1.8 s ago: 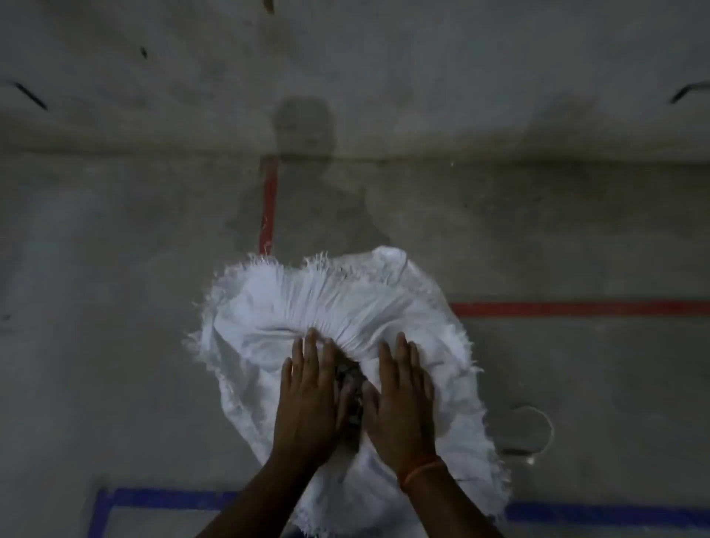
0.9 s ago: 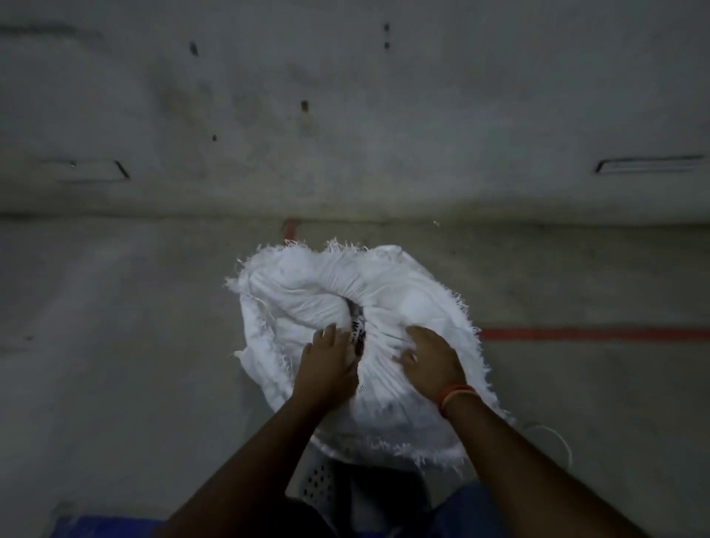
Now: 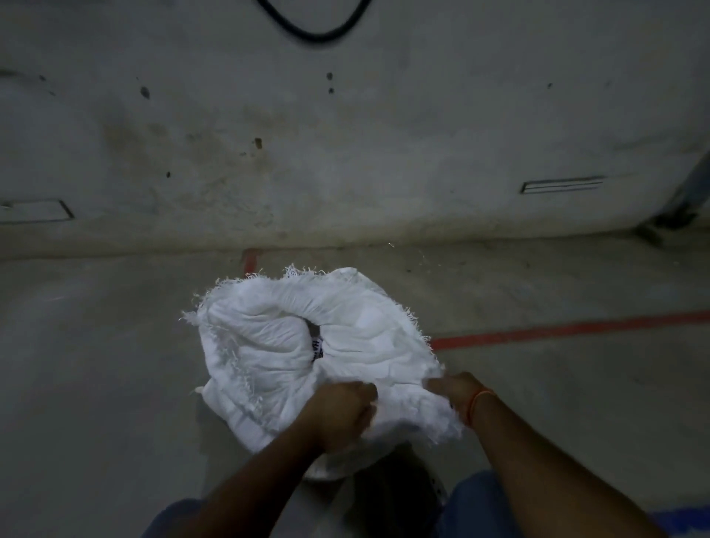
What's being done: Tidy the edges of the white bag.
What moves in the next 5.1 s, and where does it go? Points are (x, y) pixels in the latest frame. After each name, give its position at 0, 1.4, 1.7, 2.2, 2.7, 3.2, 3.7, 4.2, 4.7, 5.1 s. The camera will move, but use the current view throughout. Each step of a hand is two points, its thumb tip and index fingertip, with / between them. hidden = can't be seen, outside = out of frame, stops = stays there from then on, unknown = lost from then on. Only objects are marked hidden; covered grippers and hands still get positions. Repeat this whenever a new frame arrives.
white woven sack: (322, 366) (351, 354) (347, 357) (354, 351) (344, 352) (336, 348) (340, 297) (325, 309) (327, 304) (323, 315)
left hand: (375, 403)/(369, 401) (358, 154)/(355, 170) (369, 157)/(362, 172) (380, 202)/(369, 196) (391, 201)/(393, 185) (353, 252)/(358, 201) (362, 193)/(355, 195) (345, 223)/(355, 185) (350, 205)/(351, 194) (318, 236)/(317, 217)
right hand: (424, 390)/(428, 389) (523, 242)/(491, 211) (430, 229)/(431, 217) (497, 199)/(473, 188) (399, 220)/(398, 203) (440, 241)/(435, 230) (395, 198)/(389, 190) (378, 236)/(371, 219) (338, 233)/(347, 209) (361, 244)/(368, 226)

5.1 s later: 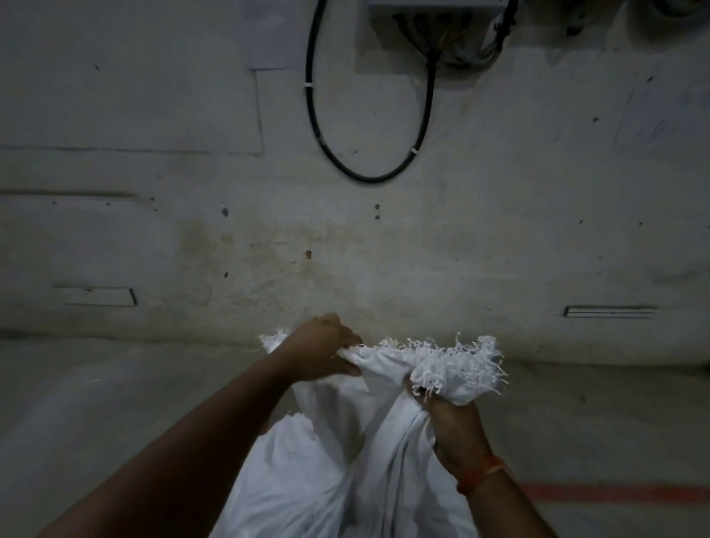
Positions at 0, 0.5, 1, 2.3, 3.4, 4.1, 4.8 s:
white woven sack: (361, 460) (355, 452) (354, 460) (351, 459) (359, 479) (352, 474) (351, 480)
left hand: (362, 369)/(363, 347) (384, 359)/(392, 341) (327, 336)/(327, 324) (376, 388)/(365, 365) (386, 523)/(371, 433) (367, 449)/(367, 434) (355, 450)/(358, 451)
right hand: (406, 384)/(414, 364) (395, 377)/(403, 353) (400, 405)/(407, 404) (363, 389)/(371, 364) (355, 452)/(359, 444) (349, 418)/(352, 413) (354, 421)/(354, 413)

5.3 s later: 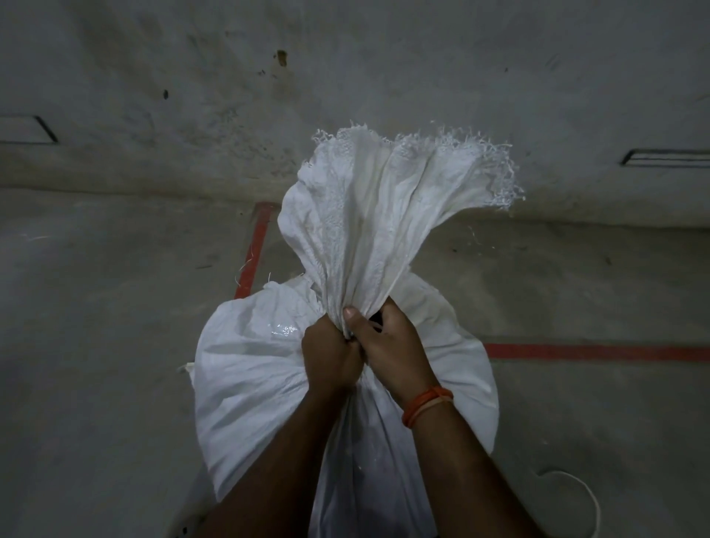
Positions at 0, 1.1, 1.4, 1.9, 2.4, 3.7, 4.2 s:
white woven sack: (349, 361) (339, 346) (337, 345) (331, 345) stops
white plastic tie cord: (588, 489) (588, 489) (588, 489) hidden hidden (635, 384) (610, 301)
left hand: (356, 317)/(356, 326) (363, 322)/(347, 320) (373, 314)/(345, 302) (507, 393)/(472, 322) (613, 457)/(613, 407) (605, 419)/(612, 432) (550, 361)/(564, 405)
right hand: (347, 309)/(351, 297) (362, 366)/(363, 331) (369, 363)/(369, 333) (524, 365)/(538, 290) (663, 475)/(667, 419) (585, 465)/(588, 444) (565, 340)/(540, 356)

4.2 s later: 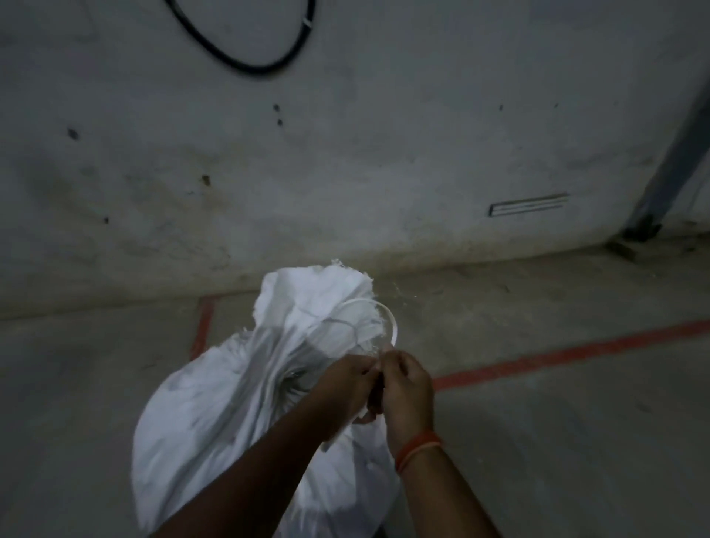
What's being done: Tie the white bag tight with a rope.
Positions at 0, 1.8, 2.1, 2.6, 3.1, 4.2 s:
white woven sack: (266, 405) (274, 402) (264, 400) (252, 416) stops
white plastic tie cord: (389, 315) hidden hidden (266, 414) (275, 417) (254, 420)
left hand: (380, 364)/(387, 391) (261, 341)/(258, 321) (263, 326)/(258, 327) (216, 421)/(223, 406) (256, 436)/(253, 428) (265, 428)/(275, 435)
right hand: (385, 348)/(373, 363) (286, 356)/(285, 368) (259, 374)/(263, 382) (247, 446)/(257, 424) (264, 438)/(260, 421) (265, 428)/(265, 413)

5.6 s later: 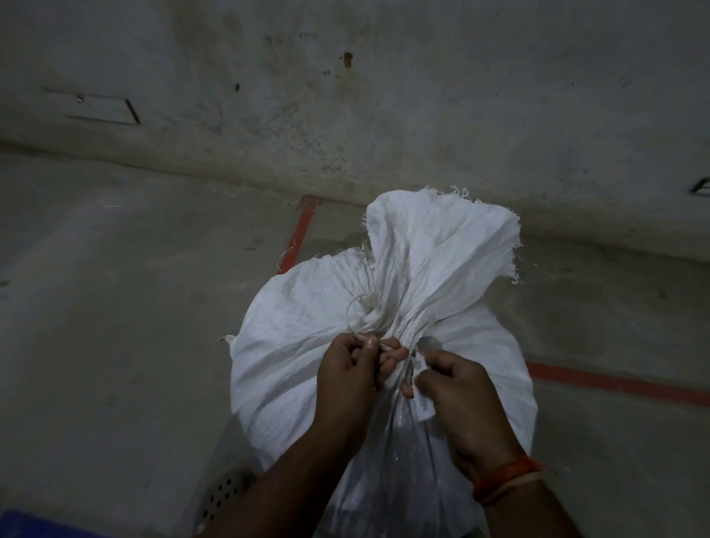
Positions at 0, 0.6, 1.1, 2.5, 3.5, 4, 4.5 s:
white plastic tie cord: (375, 343) (378, 342) (377, 345) (381, 339) (384, 340) (384, 357) (377, 350)
left hand: (369, 338)/(381, 344) (374, 338)/(386, 341) (374, 341)/(384, 344) (401, 350)/(386, 342) (399, 347)/(406, 351) (409, 364)/(376, 353) (366, 345)/(367, 347)
right hand: (417, 380)/(397, 362) (412, 371)/(395, 357) (406, 359)/(392, 348) (417, 355)/(404, 353) (414, 358)/(400, 347) (407, 360)/(400, 351) (407, 377)/(389, 364)

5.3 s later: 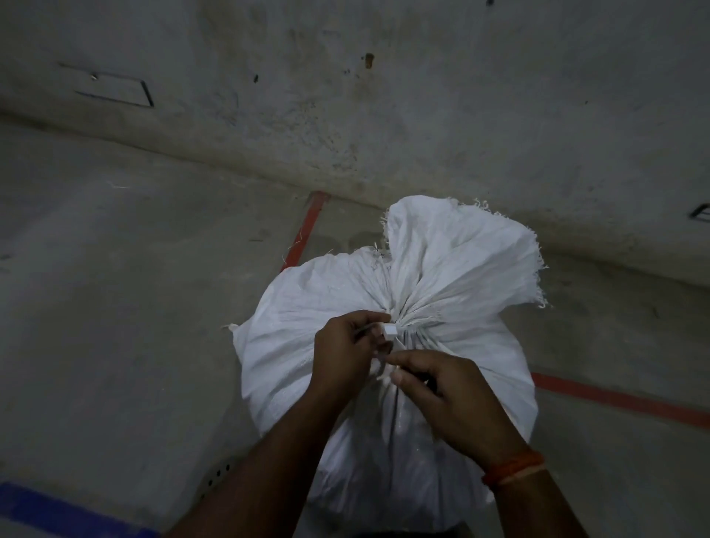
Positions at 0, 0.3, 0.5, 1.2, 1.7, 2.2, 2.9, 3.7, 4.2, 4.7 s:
white plastic tie cord: (388, 332) (393, 333) (395, 332) (393, 331) (396, 330) (389, 328) (390, 328) (394, 332) (395, 332) (407, 338)
left hand: (377, 328)/(386, 319) (379, 326)/(390, 316) (378, 328)/(392, 320) (377, 329)/(391, 319) (382, 331)/(395, 317) (375, 328)/(392, 319) (372, 331)/(393, 318) (378, 333)/(395, 322) (382, 337)/(397, 324) (402, 300)/(392, 307)
right hand: (394, 374)/(381, 360) (405, 351)/(407, 356) (409, 347)/(410, 353) (405, 342)/(405, 348) (399, 338)/(404, 352) (389, 350)/(391, 353) (384, 341)/(396, 353) (394, 341)/(401, 330) (396, 343)/(405, 329) (434, 328)/(440, 324)

